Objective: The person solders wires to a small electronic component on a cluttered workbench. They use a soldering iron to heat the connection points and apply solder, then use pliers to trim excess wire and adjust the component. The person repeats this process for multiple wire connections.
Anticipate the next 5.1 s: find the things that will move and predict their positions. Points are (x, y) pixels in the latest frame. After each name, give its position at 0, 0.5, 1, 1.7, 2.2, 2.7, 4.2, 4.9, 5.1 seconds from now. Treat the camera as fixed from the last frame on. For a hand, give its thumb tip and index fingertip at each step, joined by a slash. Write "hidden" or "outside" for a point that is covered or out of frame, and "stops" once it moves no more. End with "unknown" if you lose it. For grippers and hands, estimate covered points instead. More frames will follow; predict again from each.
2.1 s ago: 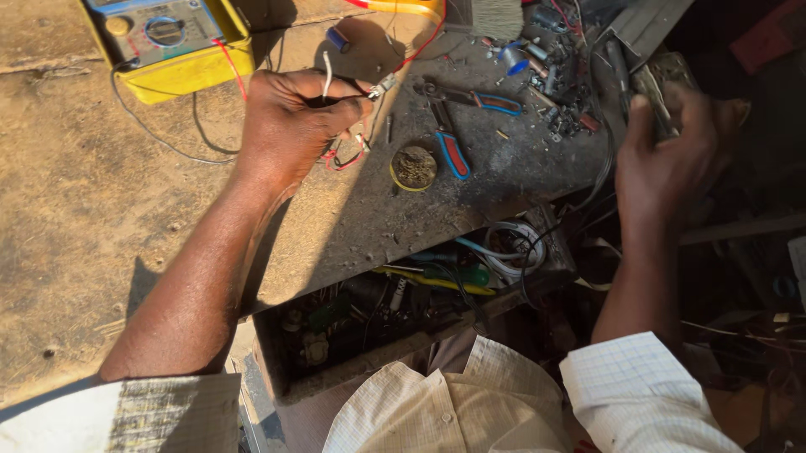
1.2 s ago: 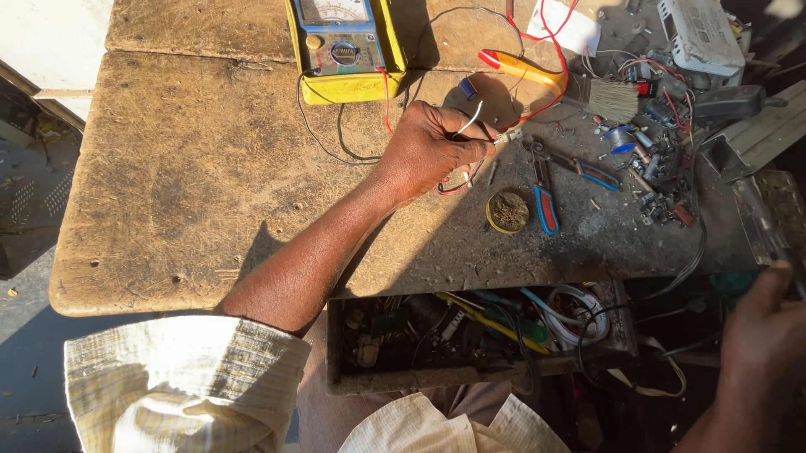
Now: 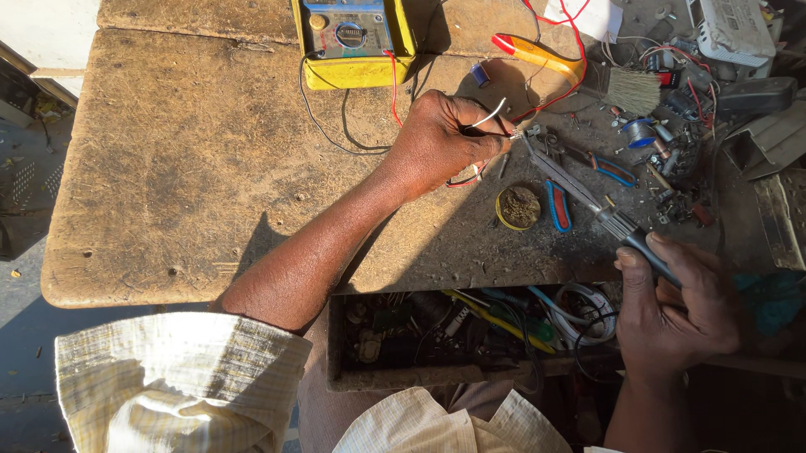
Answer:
soldering iron with dark handle: (609, 220) (609, 222) (605, 220) (599, 223) (600, 224) (714, 231) hidden (755, 208) (755, 208)
right hand: (630, 250)/(656, 245) (632, 252)/(656, 241) (621, 254)/(648, 244) (611, 252)/(633, 246) (614, 249)/(637, 238) (728, 282)/(744, 270) (709, 206)/(731, 185) (544, 141)/(546, 125) (548, 143)/(549, 130)

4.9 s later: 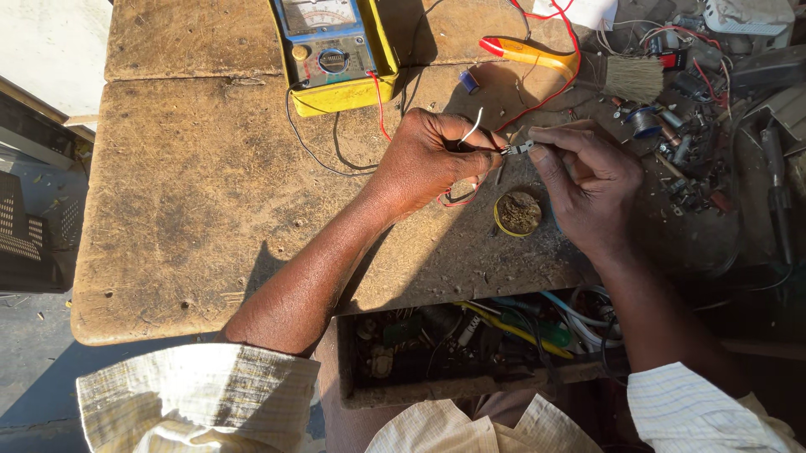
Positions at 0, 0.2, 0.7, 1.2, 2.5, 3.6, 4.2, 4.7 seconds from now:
soldering iron with dark handle: (778, 195) (778, 195) (778, 195) (778, 195) (778, 195) (778, 195) (778, 195) (790, 208)
left hand: (491, 164)/(496, 153) (494, 167)/(500, 155) (495, 133)/(512, 111) (502, 168)/(506, 160) (503, 162)/(510, 154) (504, 165)/(509, 156) (489, 169)/(488, 167) (496, 164)/(498, 160)
right hand: (537, 149)/(537, 134) (541, 151)/(540, 138) (548, 147)/(548, 135) (546, 148)/(547, 139) (548, 149)/(546, 139) (590, 137)/(590, 122) (804, 232)/outside (793, 258)/outside

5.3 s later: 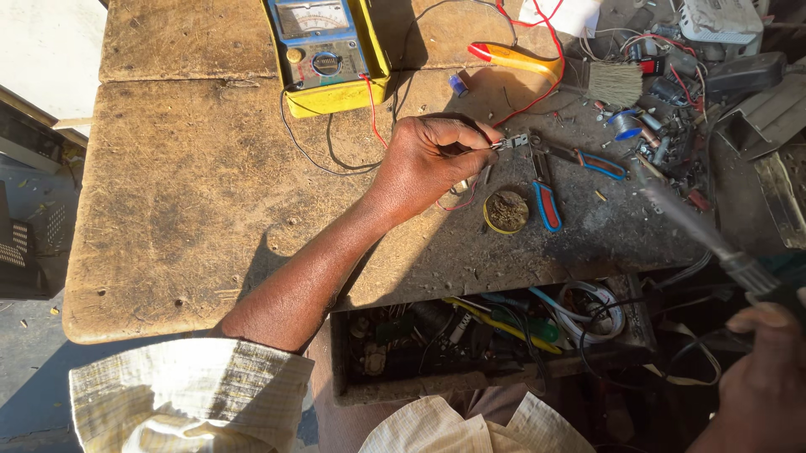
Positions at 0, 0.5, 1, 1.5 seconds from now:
soldering iron with dark handle: (743, 268) (617, 245) (608, 236) (597, 230)
right hand: (764, 317)/(765, 311) (645, 274)/(664, 267) (630, 261)/(651, 255) (618, 258)/(639, 249)

